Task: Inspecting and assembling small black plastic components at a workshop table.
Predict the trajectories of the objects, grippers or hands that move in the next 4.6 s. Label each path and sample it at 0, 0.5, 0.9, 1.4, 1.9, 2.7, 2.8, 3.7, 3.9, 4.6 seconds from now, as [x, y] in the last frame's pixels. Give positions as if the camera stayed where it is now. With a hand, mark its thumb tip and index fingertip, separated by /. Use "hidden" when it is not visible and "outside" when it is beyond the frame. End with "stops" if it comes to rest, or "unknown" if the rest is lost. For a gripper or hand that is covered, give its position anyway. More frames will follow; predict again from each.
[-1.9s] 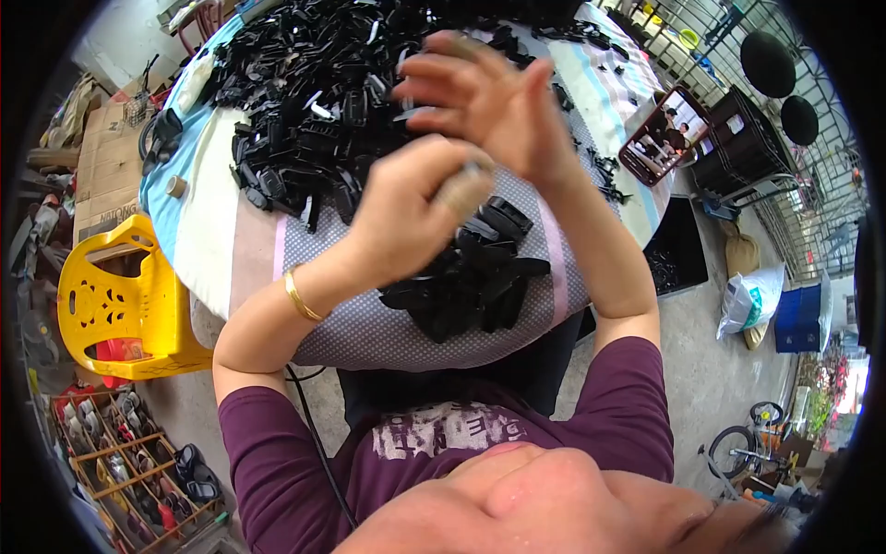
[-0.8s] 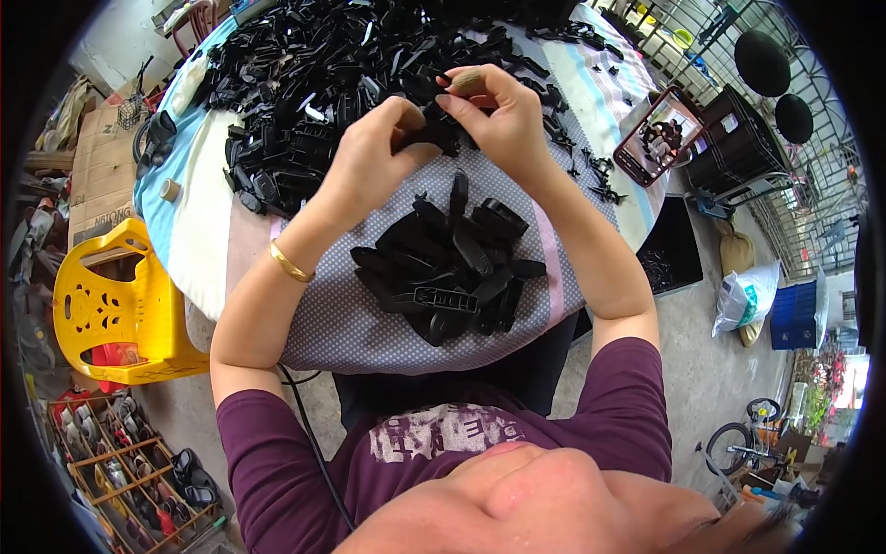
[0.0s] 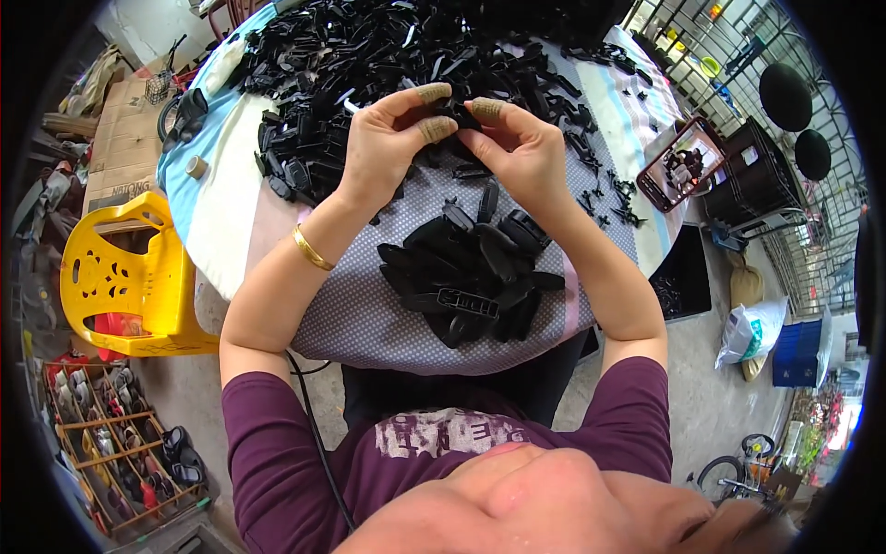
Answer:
black plastic clip: [454, 114] [462, 133] hidden hidden hidden hidden hidden hidden hidden hidden
black plastic clip: hidden hidden hidden [477, 158] [469, 164] [460, 122] [460, 122] [460, 136] [498, 189] hidden
left hand: [448, 123]/[445, 90] [448, 130]/[458, 97] [488, 244]/[516, 202] [464, 165]/[481, 143] [461, 171]/[466, 147] [446, 122]/[450, 94] [446, 121]/[450, 93] [463, 140]/[472, 100] [496, 218]/[518, 161] [509, 149]/[516, 126]
right hand: [460, 136]/[465, 106] [448, 154]/[451, 138] [491, 149]/[487, 136] [509, 204]/[504, 191] [506, 110]/[487, 93] [476, 121]/[463, 108] [476, 121]/[463, 108] [466, 158]/[456, 131] [541, 108]/[542, 103] [537, 105]/[547, 103]

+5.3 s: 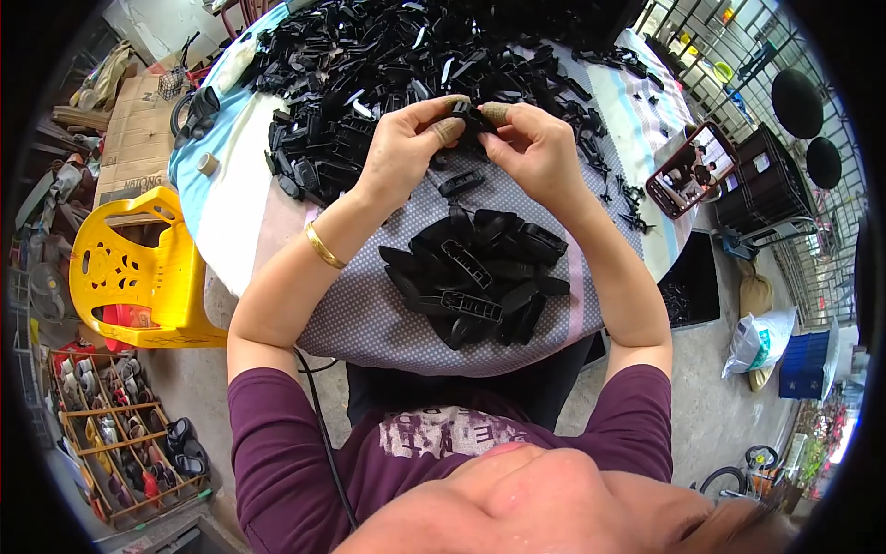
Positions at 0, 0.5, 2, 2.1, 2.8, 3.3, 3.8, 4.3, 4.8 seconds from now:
black plastic clip: [472, 119] [473, 133] [461, 171] [467, 175] [449, 142] [488, 225] hidden hidden hidden
left hand: [456, 123]/[462, 101] [465, 128]/[473, 107] [456, 168]/[474, 122] [458, 171]/[476, 123] [473, 159]/[476, 96] [478, 231]/[498, 210] [458, 139]/[452, 126] [440, 118]/[463, 114] [449, 142]/[455, 113]
right hand: [487, 138]/[483, 111] [462, 154]/[467, 134] [455, 192]/[445, 160] [456, 193]/[444, 161] [575, 133]/[584, 119] [572, 155]/[575, 147] [479, 131]/[477, 107] [469, 150]/[469, 121] [462, 155]/[471, 127]

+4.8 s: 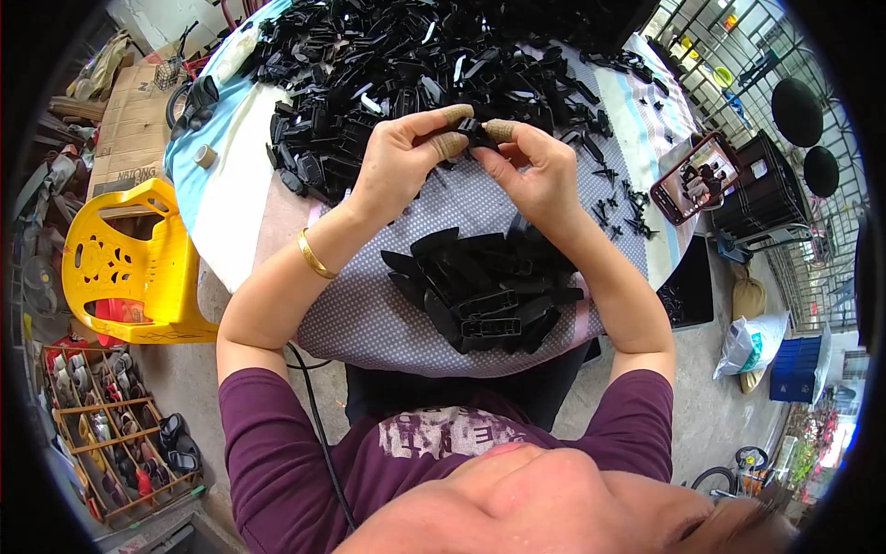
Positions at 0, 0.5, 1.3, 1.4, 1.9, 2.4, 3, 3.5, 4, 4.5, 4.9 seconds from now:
black plastic clip: [475, 134] [478, 152] hidden hidden hidden hidden hidden hidden hidden hidden hidden
black plastic clip: hidden hidden [504, 156] [493, 139] [485, 132] [484, 130] [487, 135] [483, 145] [521, 238] hidden hidden
black plastic clip: hidden hidden hidden hidden hidden hidden hidden hidden hidden [470, 158] [482, 134]
small black plastic lever: hidden hidden [578, 111] [528, 125] [491, 118] hidden hidden hidden hidden hidden hidden
left hand: [461, 142]/[468, 113] [465, 147]/[480, 123] [487, 157]/[501, 140] [488, 153]/[496, 131] [468, 138]/[474, 111] [474, 131]/[470, 109] [478, 142]/[482, 109] [471, 138]/[484, 116] [509, 255]/[539, 215] [458, 155]/[465, 147] [464, 128]/[473, 121]
right hand: [475, 157]/[484, 128] [468, 178]/[477, 162] [567, 121]/[566, 106] [545, 124]/[537, 110] [503, 133]/[495, 125] [498, 148]/[498, 130] [500, 135]/[492, 132] [476, 171]/[484, 156] [568, 132]/[557, 119] [538, 148]/[544, 135] [492, 149]/[496, 119]

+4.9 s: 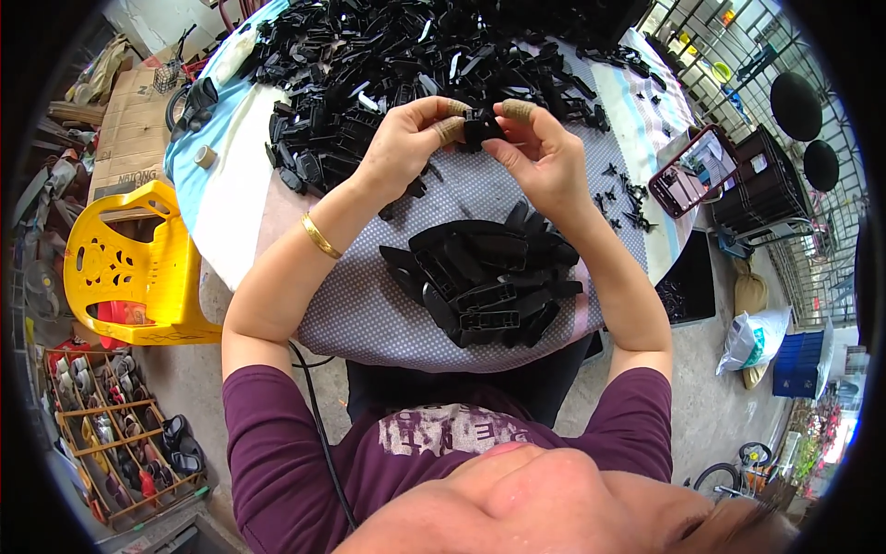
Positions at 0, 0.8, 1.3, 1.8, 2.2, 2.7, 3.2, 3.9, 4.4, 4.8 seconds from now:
black plastic clip: [479, 129] [483, 135] [488, 143] [485, 150] [495, 192] [519, 220] hidden hidden hidden hidden
black plastic clip: hidden hidden hidden hidden hidden hidden [458, 113] [472, 123] stops
left hand: [460, 123]/[470, 117] [469, 129]/[481, 112] [472, 136]/[475, 115] [484, 165]/[490, 114] [498, 203]/[501, 129] [502, 217]/[512, 192] [458, 120]/[464, 98] [464, 135]/[468, 106] [460, 132]/[465, 101] [453, 116]/[467, 98]
right hand: [489, 143]/[493, 114] [474, 157]/[479, 139] [475, 154]/[482, 129] [478, 175]/[479, 143] [564, 93]/[569, 83] [553, 92]/[563, 82] [535, 89]/[536, 78] [491, 111]/[484, 107] [489, 114]/[482, 125] [474, 130]/[484, 118]

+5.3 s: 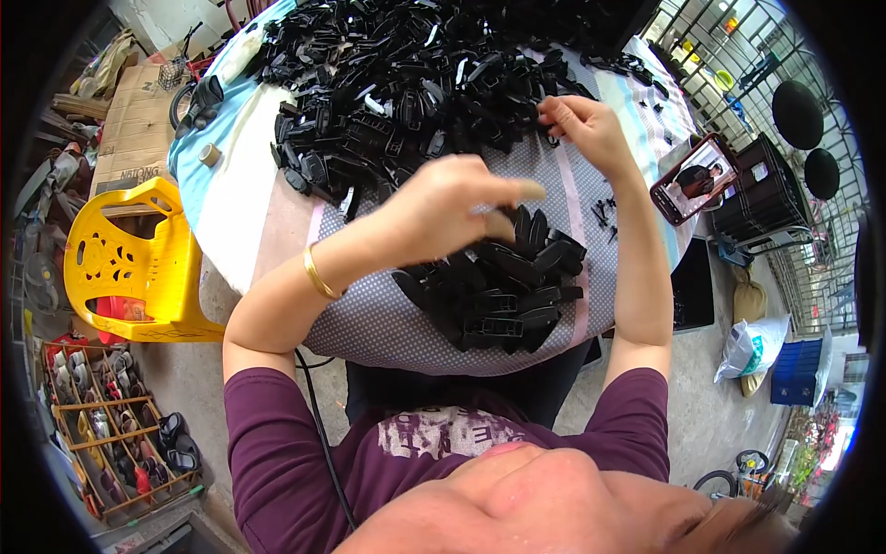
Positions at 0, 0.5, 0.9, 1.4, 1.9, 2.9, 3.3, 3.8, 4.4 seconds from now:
left hand: [503, 227]/[525, 195] [432, 154]/[427, 142] [468, 145]/[464, 121] [465, 133]/[477, 122] [471, 146]/[477, 114] [460, 134]/[472, 112] [490, 237]/[508, 202] [470, 159]/[474, 146] [479, 162]/[477, 130]
right hand: [539, 113]/[533, 113] [553, 134]/[558, 123] [511, 130]/[511, 115] [484, 159]/[481, 113] [493, 140]/[494, 110] [466, 168]/[467, 147] [529, 127]/[525, 105] [539, 113]/[535, 98] [498, 136]/[494, 113]

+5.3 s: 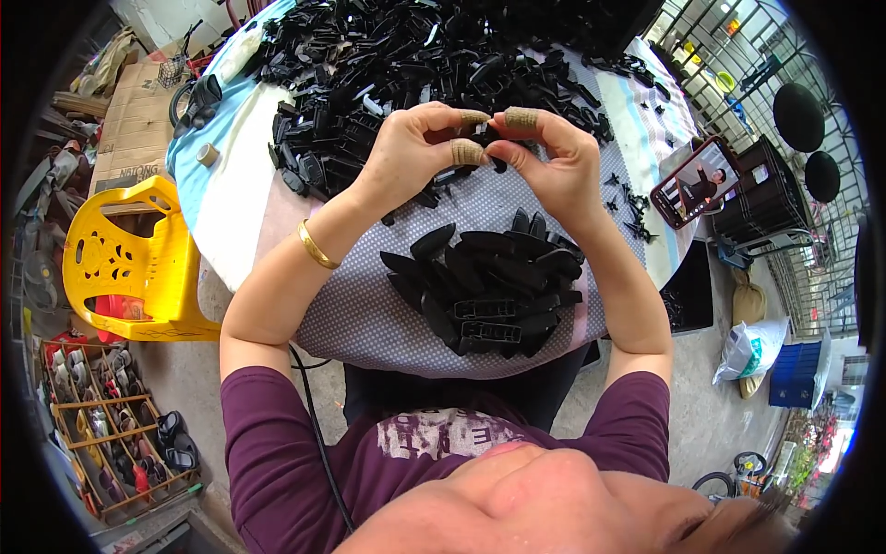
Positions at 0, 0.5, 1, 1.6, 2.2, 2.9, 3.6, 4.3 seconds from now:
black plastic clip: hidden hidden hidden hidden [480, 159] [456, 165] [451, 148] [447, 162]
left hand: [480, 155]/[482, 125] [477, 142]/[483, 113] [476, 132]/[481, 104] [480, 158]/[488, 98] [496, 288]/[537, 231] [438, 169]/[451, 147] [438, 154]/[444, 125] [436, 160]/[452, 135]
right hand: [493, 150]/[497, 116] [493, 144]/[490, 126] [477, 145]/[492, 107] [478, 178]/[469, 152] [472, 174]/[480, 158] [470, 173]/[459, 146] [465, 168]/[465, 134] [441, 192]/[447, 165]

